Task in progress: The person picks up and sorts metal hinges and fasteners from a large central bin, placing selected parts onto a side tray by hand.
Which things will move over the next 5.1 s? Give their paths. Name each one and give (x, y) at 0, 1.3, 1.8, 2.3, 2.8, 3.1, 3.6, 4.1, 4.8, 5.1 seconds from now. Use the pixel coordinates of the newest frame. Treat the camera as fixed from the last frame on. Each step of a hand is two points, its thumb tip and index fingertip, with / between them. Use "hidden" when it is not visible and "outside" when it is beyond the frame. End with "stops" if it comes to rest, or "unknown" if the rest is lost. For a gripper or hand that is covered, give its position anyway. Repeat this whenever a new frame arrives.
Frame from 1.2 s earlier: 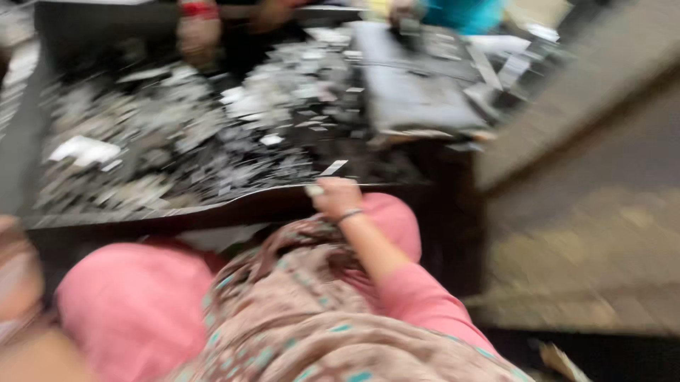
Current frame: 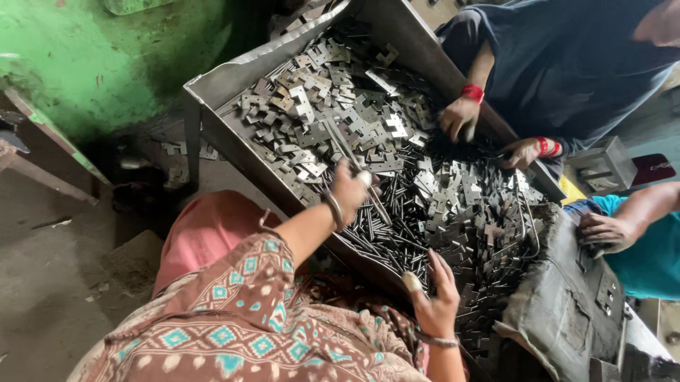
U-shaped bent metal rod: (353, 168) (317, 107) (363, 199) (424, 201) (418, 226) (427, 246) (464, 282) (415, 194) (283, 103) (283, 103)
left hand: (365, 179)/(363, 165) (300, 130)/(306, 102) (318, 126)/(308, 103) (314, 127)/(310, 108) (303, 130)/(305, 120) (306, 132)/(307, 123) (313, 141)/(311, 129) (347, 190)/(360, 184) (352, 205)/(364, 181) (339, 202)/(352, 180)
right hand: (409, 276)/(431, 251) (325, 130)/(339, 102) (395, 230)/(392, 194) (428, 228)/(453, 213) (437, 256)/(446, 225) (449, 288)/(457, 257) (465, 324)/(486, 303) (422, 239)/(443, 213) (469, 321)/(480, 296) outside

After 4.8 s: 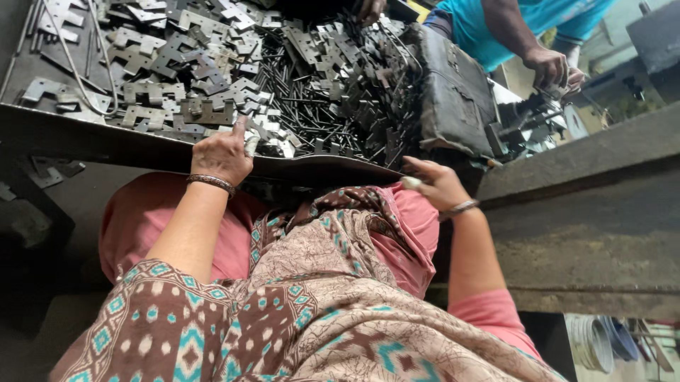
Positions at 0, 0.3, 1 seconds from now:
left hand: (250, 144)/(244, 112) (235, 149)/(233, 118) (236, 146)/(250, 125)
right hand: (406, 181)/(405, 156) (499, 198)/(507, 175) (453, 163)/(454, 146)

